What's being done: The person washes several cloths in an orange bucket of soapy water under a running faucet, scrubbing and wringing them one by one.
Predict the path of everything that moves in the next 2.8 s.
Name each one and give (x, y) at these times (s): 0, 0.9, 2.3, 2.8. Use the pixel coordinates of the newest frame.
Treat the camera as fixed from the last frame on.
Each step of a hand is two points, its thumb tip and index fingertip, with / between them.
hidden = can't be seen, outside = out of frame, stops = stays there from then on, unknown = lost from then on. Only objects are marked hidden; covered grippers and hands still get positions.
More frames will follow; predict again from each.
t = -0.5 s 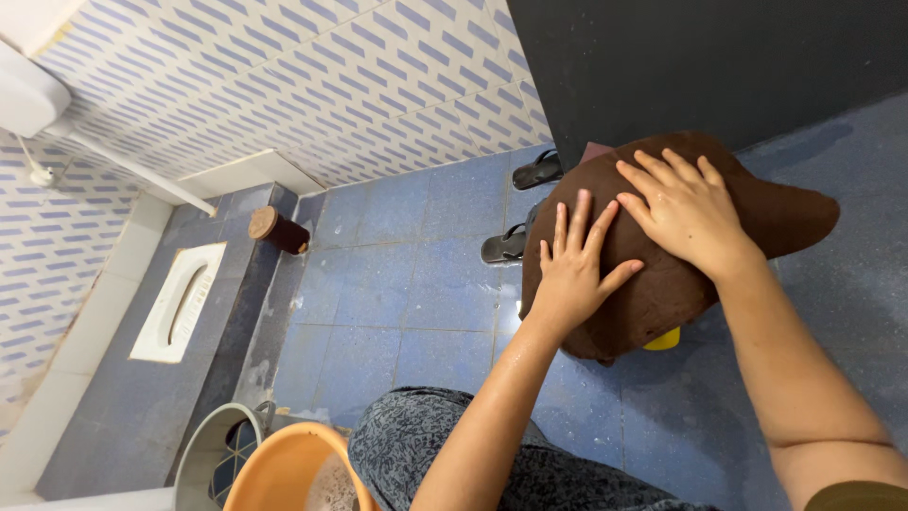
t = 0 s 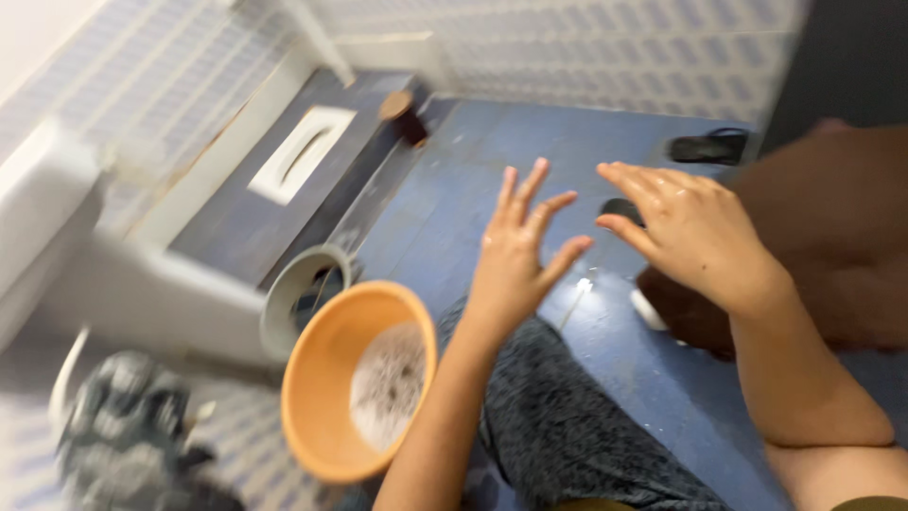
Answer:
grey bucket with patterned cloth: (308, 302) (308, 302) (335, 307) (428, 281)
left hand: (591, 250)/(570, 197) (297, 390)/(308, 388) (318, 351)/(329, 347) (308, 344)/(314, 340)
right hand: (602, 220)/(611, 165) (375, 396)/(372, 376) (403, 320)/(397, 314) (438, 326)/(434, 332)

